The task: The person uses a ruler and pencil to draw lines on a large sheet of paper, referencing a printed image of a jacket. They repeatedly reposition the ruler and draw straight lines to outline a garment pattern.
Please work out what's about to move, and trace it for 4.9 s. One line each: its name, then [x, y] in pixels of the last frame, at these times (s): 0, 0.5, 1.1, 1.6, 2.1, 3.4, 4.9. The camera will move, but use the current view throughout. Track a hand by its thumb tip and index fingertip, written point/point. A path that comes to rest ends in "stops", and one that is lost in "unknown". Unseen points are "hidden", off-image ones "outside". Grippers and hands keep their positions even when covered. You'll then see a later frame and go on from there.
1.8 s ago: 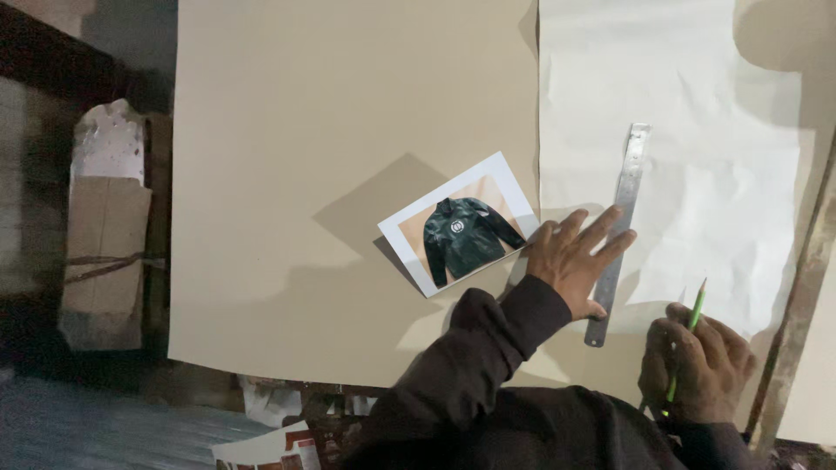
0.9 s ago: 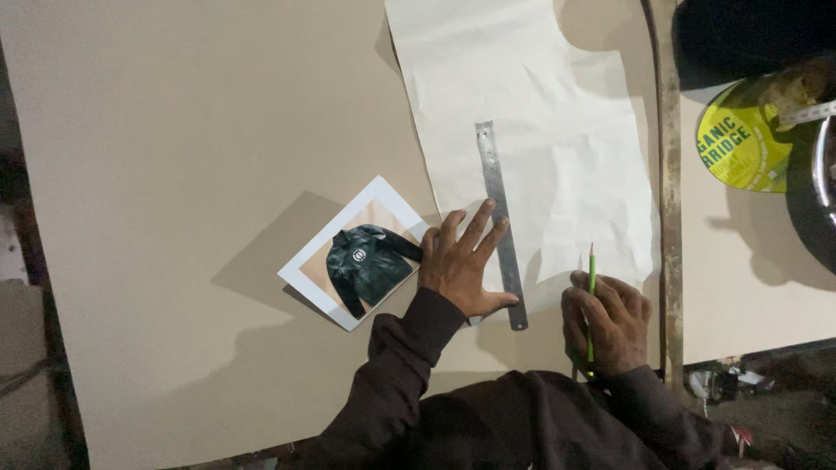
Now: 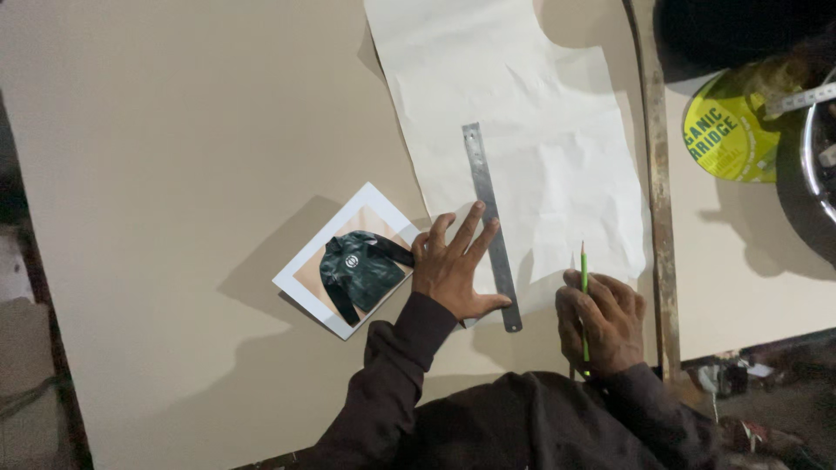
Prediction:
green pencil: [585, 308] [583, 307] [532, 182] [522, 182] [521, 182] [581, 326] [659, 340]
printed jacket photo: [355, 260] [355, 260] [355, 260] [355, 260] [355, 260] [355, 260] [540, 300]
left hand: [502, 307]/[494, 222] [501, 306]/[493, 223] [499, 303]/[480, 214] [498, 300]/[481, 214] [499, 308]/[479, 221] [419, 298]/[364, 264] [546, 371]/[541, 361]
right hand: [564, 307]/[563, 291] [565, 308]/[563, 289] [511, 171]/[510, 157] [499, 171]/[503, 164] [496, 171]/[504, 161] [545, 309]/[538, 290] [612, 337]/[614, 308]

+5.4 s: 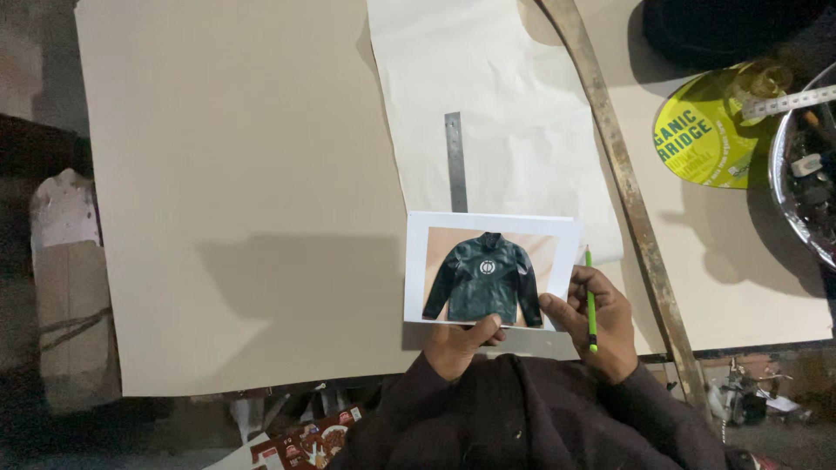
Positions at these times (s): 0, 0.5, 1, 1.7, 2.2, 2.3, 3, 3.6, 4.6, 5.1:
green pencil: [590, 300] [603, 295] [598, 298] [597, 294] [597, 293] [597, 293] [661, 292] [708, 271] [482, 260] [510, 237]
straight steel ruler: [458, 204] [458, 204] [458, 204] [458, 204] [458, 204] [458, 204] [458, 204] [458, 204] [451, 209] [454, 224]
printed jacket photo: [490, 270] [503, 264] [499, 265] [496, 261] [495, 261] [495, 262] [315, 257] [336, 255] [362, 252] [337, 254]
long curved wooden ruler: [627, 189] [627, 189] [627, 189] [627, 189] [627, 189] [627, 189] [620, 168] [640, 161] [595, 138] [595, 138]
left hand: [496, 318]/[496, 306] [486, 314]/[488, 315] [478, 312]/[486, 316] [473, 309]/[473, 290] [474, 308]/[476, 300] [472, 311]/[471, 292] [330, 299]/[335, 299] [354, 299]/[363, 300] [378, 295]/[389, 297] [360, 295]/[375, 296]
right hand: [546, 297]/[555, 276] [554, 294]/[572, 260] [551, 296]/[573, 256] [549, 296]/[574, 254] [547, 295]/[573, 253] [548, 295]/[572, 253] [612, 281]/[632, 255] [667, 265]/[693, 253] [464, 293]/[455, 243] [488, 259]/[498, 224]

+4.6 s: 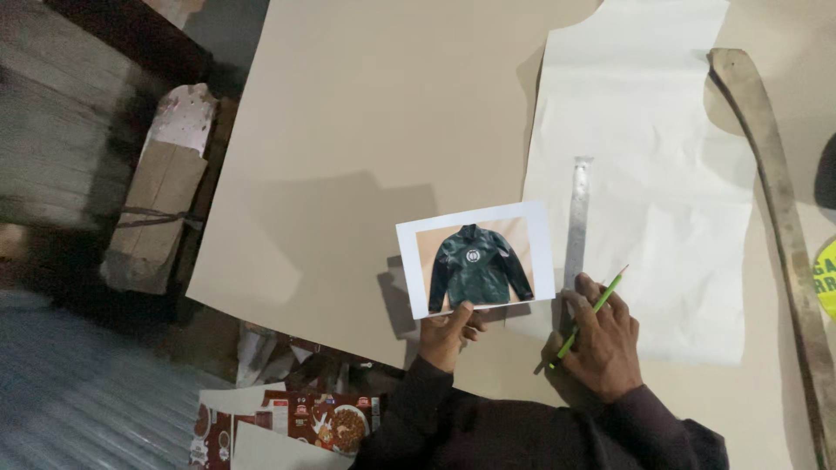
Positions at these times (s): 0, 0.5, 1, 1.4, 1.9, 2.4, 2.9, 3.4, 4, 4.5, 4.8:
green pencil: [589, 315] [629, 306] [613, 324] [681, 357] [667, 360] [633, 331] [644, 338] [650, 310] [641, 336] [615, 353] [612, 353]
straight steel ruler: [575, 255] [570, 270] [579, 268] [649, 292] [638, 294] [587, 273] [581, 279] [572, 283] [562, 281] stops
printed jacket photo: [475, 260] [445, 251] [453, 257] [450, 258] [437, 245] stops
left hand: [466, 304]/[472, 310] [444, 296]/[454, 303] [454, 302]/[466, 309] [451, 300]/[461, 311] [438, 291]/[458, 310] [582, 280]/[587, 220] [588, 288]/[587, 221] [574, 284]/[603, 236] [549, 341]/[582, 253] [544, 339]/[577, 251] [548, 324]/[581, 251]
right hand: [556, 339]/[567, 288] [595, 316]/[622, 288] [580, 339]/[600, 304] [641, 348]/[653, 332] [630, 351]/[643, 322] [591, 337]/[605, 312] [620, 361]/[624, 312] [637, 326]/[663, 291] [600, 339]/[600, 329] [593, 337]/[584, 326] [596, 335]/[587, 318]

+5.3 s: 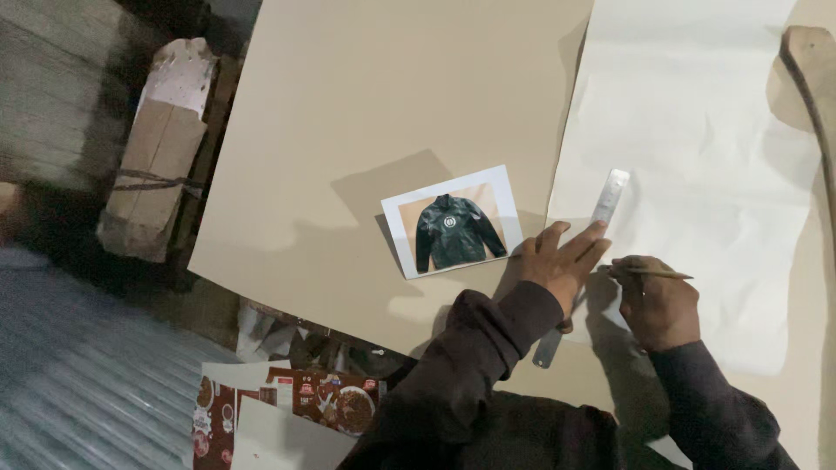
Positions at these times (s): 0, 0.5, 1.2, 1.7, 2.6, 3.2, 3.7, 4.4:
green pencil: [650, 272] [634, 297] [636, 268] [693, 327] [689, 328] [681, 324] [756, 327] [681, 208]
left hand: [569, 298]/[605, 241] [561, 289]/[620, 228] [569, 330]/[612, 230] [584, 318]/[623, 226] [582, 320]/[624, 221] [581, 318]/[620, 218] [585, 320]/[620, 212] [577, 316]/[614, 200]
right hand: [620, 290]/[614, 284] [625, 278]/[618, 270] [641, 301]/[634, 268] [671, 346]/[672, 336] [676, 339]/[667, 335] [688, 345]/[681, 333] [743, 344]/[745, 318] [667, 190]/[663, 179]

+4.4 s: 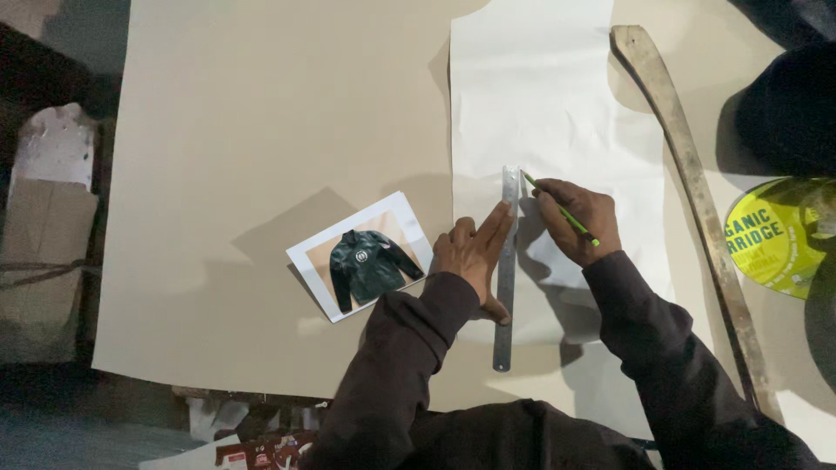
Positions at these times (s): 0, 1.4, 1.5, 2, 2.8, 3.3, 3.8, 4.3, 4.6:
green pencil: [560, 208] [557, 286] [555, 285] [595, 227] [574, 252] [575, 190] [573, 235] [562, 280] [556, 332]
left hand: [500, 327]/[505, 211] [505, 333]/[508, 215] [505, 332]/[509, 216] [490, 315]/[508, 213] [493, 323]/[504, 214] [499, 327]/[507, 218] [502, 330]/[506, 214] [493, 316]/[505, 209] [491, 306]/[509, 207]
right hand: [544, 195]/[541, 183] [560, 325]/[577, 322] [557, 322]/[572, 324] [549, 228]/[552, 221] [528, 232]/[529, 227] [539, 200]/[542, 194] [536, 243]/[537, 239] [530, 264]/[530, 261] [539, 341]/[543, 342]

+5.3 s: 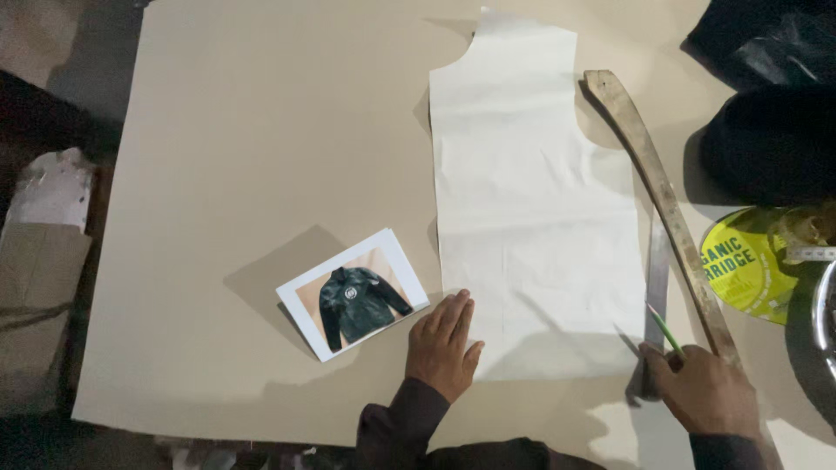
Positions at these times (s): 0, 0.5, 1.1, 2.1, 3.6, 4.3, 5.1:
green pencil: [673, 342] [716, 363] [725, 364] [572, 301] [640, 249] [683, 314] [564, 302]
straight steel ruler: [656, 298] [674, 298] [673, 300] [525, 253] [525, 257] [524, 266] [551, 259]
long curved wooden ruler: [690, 261] [696, 250] [681, 241] hidden hidden [661, 247] [661, 247]
white paper garment pattern: [533, 202] [533, 202] [528, 219] [526, 220] [519, 218] [523, 239] [542, 230]
left hand: [480, 347]/[468, 301] [484, 343]/[474, 297] [518, 311]/[509, 258] [499, 298]/[481, 257] [507, 310]/[513, 270] [541, 330]/[514, 278] [509, 333]/[516, 294]
right hand: [644, 354]/[669, 371] [660, 372]/[677, 382] [687, 367]/[687, 369] [559, 310]/[557, 314] [616, 270]/[625, 249] [654, 335]/[717, 309] [554, 277]/[540, 266]

